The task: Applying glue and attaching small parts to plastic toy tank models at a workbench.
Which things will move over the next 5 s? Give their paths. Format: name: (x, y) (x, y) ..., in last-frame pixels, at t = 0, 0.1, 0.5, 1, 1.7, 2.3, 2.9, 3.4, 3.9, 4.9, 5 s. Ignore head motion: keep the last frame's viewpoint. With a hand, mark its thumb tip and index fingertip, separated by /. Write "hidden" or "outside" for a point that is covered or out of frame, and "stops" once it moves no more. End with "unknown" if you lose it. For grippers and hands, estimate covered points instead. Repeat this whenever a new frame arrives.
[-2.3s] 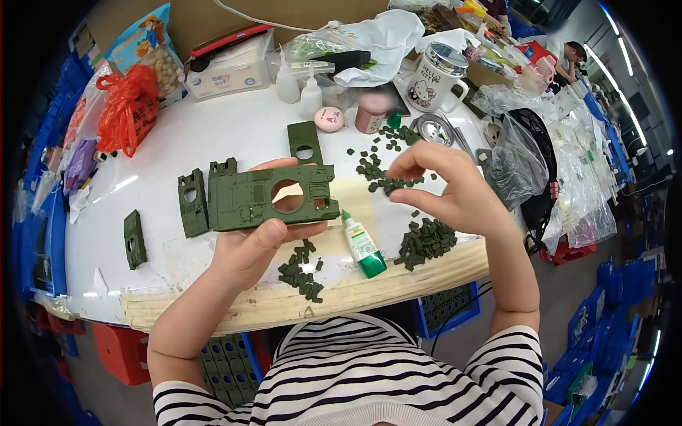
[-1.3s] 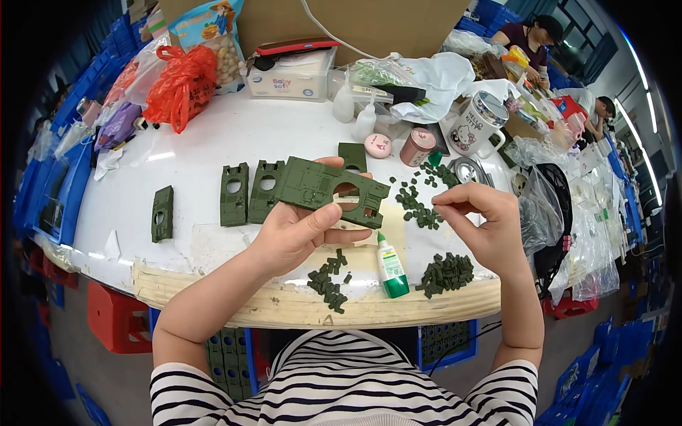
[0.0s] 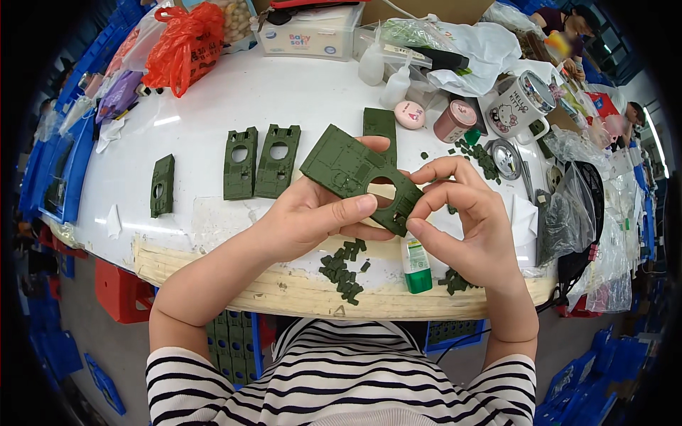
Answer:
green plastic tank hull: (362, 179) (362, 180) (363, 181) (363, 182) (354, 170) (348, 159) (352, 158) (181, 171) (191, 175) (181, 177) (181, 177)
left hand: (375, 197)/(379, 142) (376, 198)/(381, 145) (378, 201)/(381, 144) (380, 200)/(383, 144) (369, 183)/(374, 126) (353, 169)/(367, 114) (344, 153)/(367, 131) (174, 168)/(183, 157) (187, 179)/(180, 161) (262, 199)/(275, 156) (261, 196)/(274, 154)
right hand: (415, 228)/(420, 222) (414, 229)/(419, 223) (414, 228)/(419, 222) (413, 228)/(420, 221) (423, 225)/(418, 203) (418, 244)/(422, 203) (447, 189)/(446, 183) (453, 190)/(450, 186) (446, 194)/(445, 192) stops

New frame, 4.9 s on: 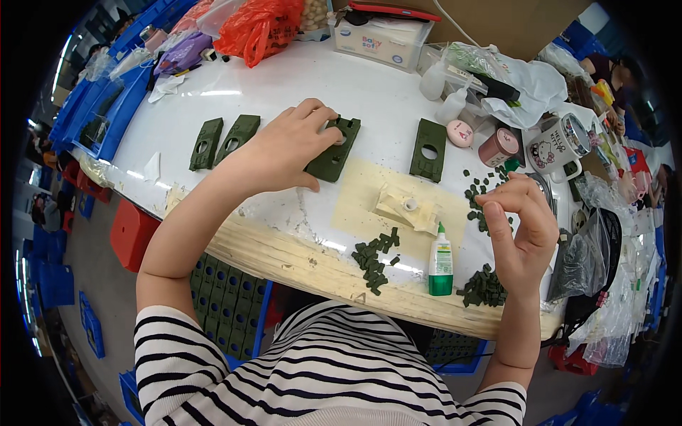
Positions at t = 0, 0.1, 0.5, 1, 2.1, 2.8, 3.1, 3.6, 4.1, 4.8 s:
green plastic tank hull: (334, 149) (336, 148) (440, 146) (496, 161) (429, 143) (443, 177) (442, 189) (439, 191) (437, 201) (439, 204)
small green plastic hatch: hidden hidden hidden hidden (512, 184) (480, 199) (480, 201) (475, 201) (463, 206) (460, 206)
left hand: (313, 178)/(336, 141) (312, 175)/(334, 139) (400, 187)/(414, 141) (464, 203)/(432, 101) (416, 171)/(418, 114) (432, 220)/(433, 153) (433, 232)/(437, 167) (434, 236)/(434, 169) (436, 242)/(439, 179) (435, 247)/(437, 187)
right hand: (485, 207)/(487, 204) (487, 207)/(489, 204) (450, 220)/(458, 191) (478, 216)/(461, 202) (519, 186)/(525, 187) (485, 203)/(480, 191) (485, 208)/(481, 196) (481, 209)/(478, 197) (467, 216)/(465, 207) (462, 215)/(461, 209)

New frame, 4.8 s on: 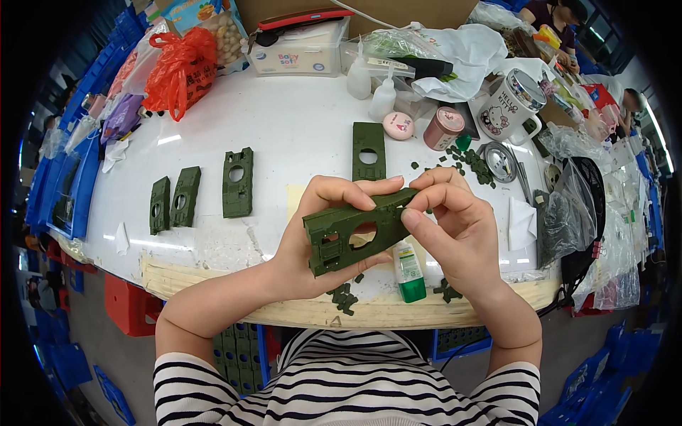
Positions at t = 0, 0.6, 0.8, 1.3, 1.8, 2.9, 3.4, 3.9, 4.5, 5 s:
green plastic tank hull: (361, 229) (362, 232) (362, 230) (358, 204) (363, 213) (308, 141) (312, 144) (327, 165) (356, 215) (374, 238)
small green plastic part: hidden hidden hidden hidden hidden hidden hidden hidden (438, 183) (427, 198)
left hand: (386, 261)/(366, 203) (384, 265)/(364, 209) (384, 267)/(364, 203) (373, 248)/(366, 166) (376, 260)/(373, 187) (320, 163)/(324, 101) (329, 170)/(326, 104) (348, 199)/(340, 121) (361, 263)/(381, 179) (374, 281)/(398, 191)
right hand: (406, 221)/(405, 214) (404, 224)/(409, 221) (405, 222)/(411, 221) (419, 214)/(429, 198) (409, 218)/(423, 200) (375, 293)/(361, 282) (370, 296)/(359, 283) (420, 250)/(411, 239) (442, 190)/(437, 178) (433, 204)/(431, 197)

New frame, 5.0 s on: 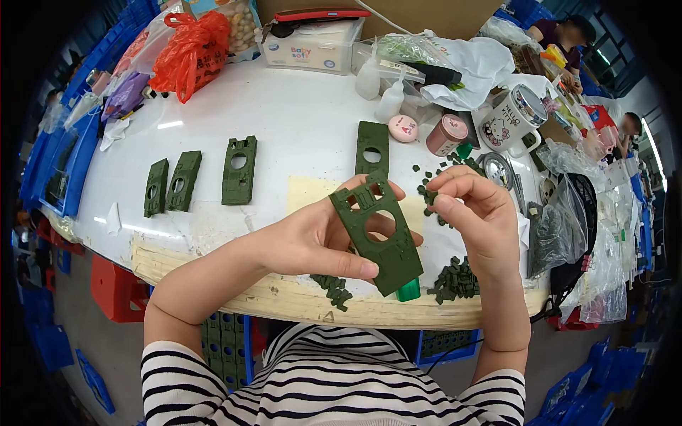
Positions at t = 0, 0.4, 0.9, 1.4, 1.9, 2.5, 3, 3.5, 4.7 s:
green plastic tank hull: (378, 233) (390, 248) (388, 247) (386, 241) (385, 240) (392, 261) (374, 309) (353, 195) (354, 186)
small green plastic part: (432, 198) (397, 232) (387, 233) hidden hidden hidden hidden hidden hidden
left hand: (376, 275)/(403, 190) (392, 288)/(411, 210) (389, 284)/(408, 213) (393, 280)/(408, 211) (392, 280)/(407, 211) (382, 291)/(416, 232) (350, 289)/(385, 294) (376, 232)/(376, 160) (382, 228)/(388, 158)
right hand: (437, 205)/(435, 198) (403, 243)/(404, 235) (394, 246)/(397, 239) (394, 245)/(398, 237) (392, 246)/(400, 239) (427, 233)/(433, 201) (413, 314)/(390, 256) (413, 249)/(436, 196) (466, 250)/(472, 247)

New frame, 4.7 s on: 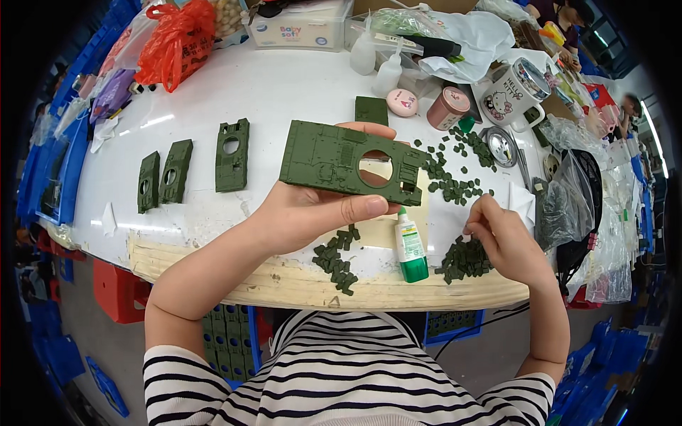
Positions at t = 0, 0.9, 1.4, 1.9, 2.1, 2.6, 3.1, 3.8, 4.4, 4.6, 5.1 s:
green plastic tank hull: (354, 162) (339, 137) (340, 138) (350, 148) (356, 155) (357, 156) (358, 156) (360, 159) (353, 148) stops
small green plastic part: hidden (429, 159) (430, 163) (414, 187) (410, 191) (405, 194) hidden hidden hidden hidden hidden
left hand: (387, 205)/(389, 131) (370, 168)/(360, 98) (373, 169)/(362, 100) (379, 186)/(375, 115) (384, 191)/(384, 126) unknown
right hand: (473, 227)/(479, 223) (441, 163)/(429, 146) (436, 166)/(430, 156) (423, 196)/(426, 182) (418, 201)/(422, 189) (413, 204)/(417, 194) (413, 203)/(419, 194) (410, 205)/(419, 195) (406, 209)/(408, 183) (406, 210)/(399, 189) (388, 238)/(393, 198)

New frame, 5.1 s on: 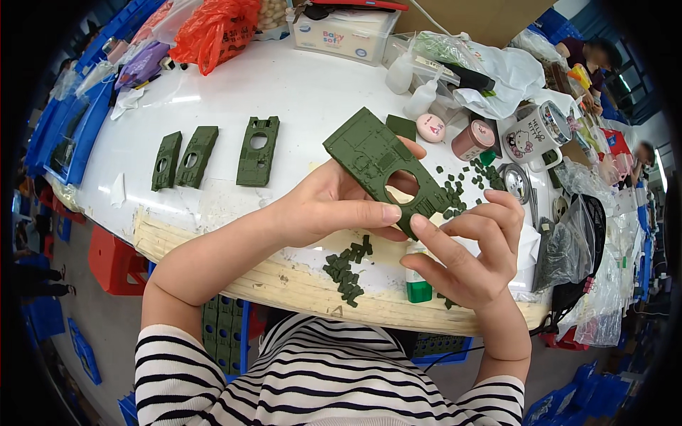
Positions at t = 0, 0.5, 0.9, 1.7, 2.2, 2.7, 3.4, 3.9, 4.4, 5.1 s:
green plastic tank hull: (386, 170) (391, 201) (401, 250) (411, 187) (204, 153) (214, 151) (219, 156) stops
green plastic tank hull: (258, 151) (258, 151) (258, 151) (258, 151) (258, 151) (258, 151) (271, 148) (402, 176) (389, 195) (397, 208)
small green plastic hatch: hidden hidden hidden hidden hidden hidden hidden hidden (483, 172) (455, 203)
left hand: (399, 211)/(415, 147) (391, 246)/(428, 187) (376, 286)/(427, 239) (386, 230)/(394, 144) (214, 175)/(192, 136) (238, 161)/(208, 126) (248, 139)/(289, 124) (369, 206)/(401, 143) (366, 220)/(383, 164) (371, 231)/(392, 179)
right hand: (403, 258)/(416, 222) (438, 255)/(462, 197) (435, 219)/(432, 183) (474, 196)/(479, 172) (472, 207)/(469, 188) (502, 198)/(495, 182) (517, 177)/(515, 172) (475, 205)/(481, 202) (488, 190)/(488, 173) (458, 212)/(457, 198)

